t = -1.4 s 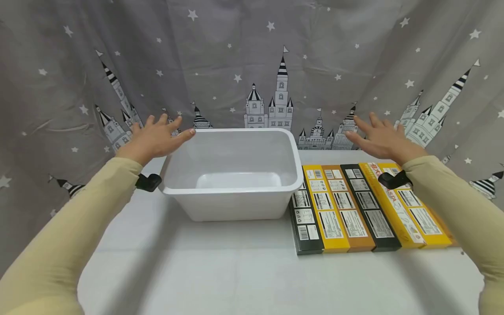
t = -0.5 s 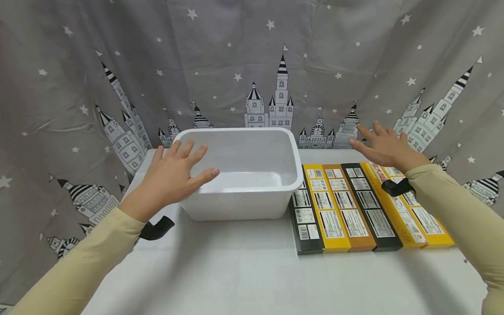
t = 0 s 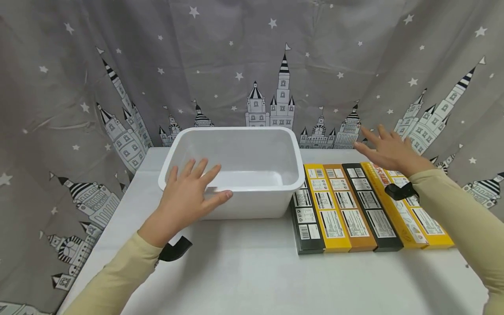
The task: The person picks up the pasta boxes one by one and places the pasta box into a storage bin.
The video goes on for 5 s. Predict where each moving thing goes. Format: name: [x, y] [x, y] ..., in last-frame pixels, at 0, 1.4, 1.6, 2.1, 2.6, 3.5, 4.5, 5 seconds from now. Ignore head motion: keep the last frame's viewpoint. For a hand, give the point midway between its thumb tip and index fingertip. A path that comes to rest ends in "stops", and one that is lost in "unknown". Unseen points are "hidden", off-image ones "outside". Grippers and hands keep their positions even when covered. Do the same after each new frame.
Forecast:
orange-brown pasta box: hidden hidden hidden hidden [414, 171] [430, 190] [435, 195] [444, 208]
left hand: [215, 179] [219, 192] [217, 190] stops
right hand: [348, 137] [354, 147] [356, 150] [365, 160] [400, 171] [424, 198] [436, 211] [447, 226]

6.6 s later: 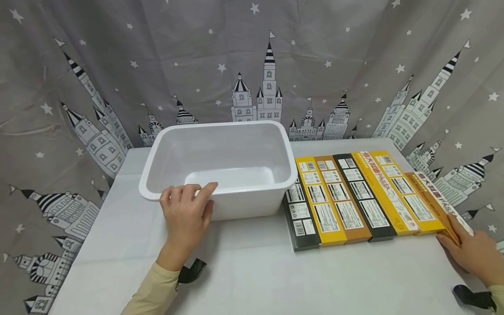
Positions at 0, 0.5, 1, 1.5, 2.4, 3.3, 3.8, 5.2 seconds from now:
orange-brown pasta box: [439, 202] [442, 200] [432, 163] [369, 129] [268, 117] [224, 136] [220, 145] [212, 162]
right hand: [435, 222] [444, 215] [438, 175] [376, 144] [281, 127] [240, 141] [232, 148] [216, 164]

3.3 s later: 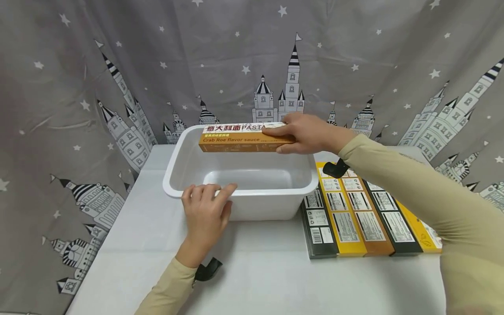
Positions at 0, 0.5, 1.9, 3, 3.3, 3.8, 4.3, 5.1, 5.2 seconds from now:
orange-brown pasta box: [247, 137] [243, 146] [234, 163] [238, 165] [239, 166] [240, 167] [247, 177] stops
right hand: [261, 143] [253, 149] [236, 165] [240, 167] [239, 169] [243, 169] [247, 160] [253, 141] [262, 133]

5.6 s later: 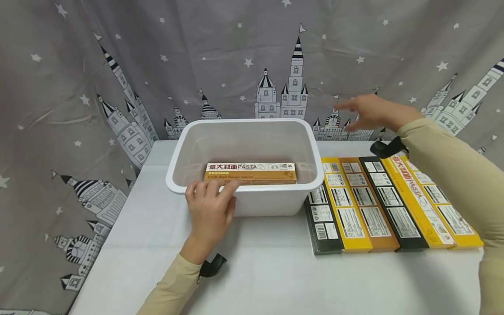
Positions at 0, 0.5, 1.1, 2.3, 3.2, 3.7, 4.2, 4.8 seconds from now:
yellow pasta box with white labels: [439, 199] [439, 199] [439, 199] [440, 197] [451, 208] [456, 212] stops
right hand: [330, 119] [398, 151] [424, 182] [427, 201] [444, 217] [451, 224] stops

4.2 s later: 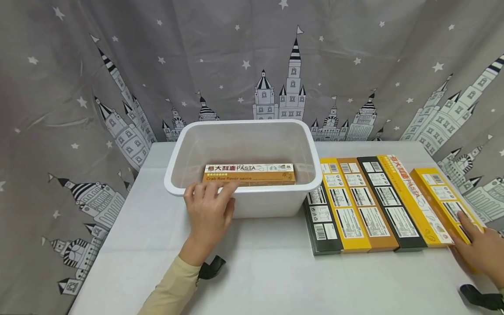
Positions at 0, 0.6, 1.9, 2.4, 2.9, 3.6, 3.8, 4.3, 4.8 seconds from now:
yellow pasta box with white labels: [454, 211] [454, 210] hidden [431, 164] [397, 134] [332, 112] [310, 115] [265, 128] [247, 142]

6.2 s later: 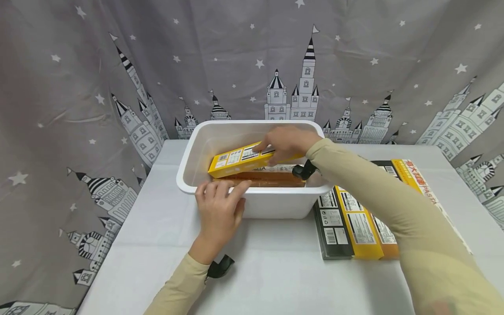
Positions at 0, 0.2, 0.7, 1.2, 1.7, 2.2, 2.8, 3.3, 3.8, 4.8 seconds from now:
yellow pasta box with white labels: [253, 156] [254, 156] [255, 158] [255, 159] [260, 169] stops
right hand: [252, 160] [253, 160] [256, 161] [258, 162] [260, 157] [258, 148] [299, 130] [372, 149] [410, 187] [414, 205]

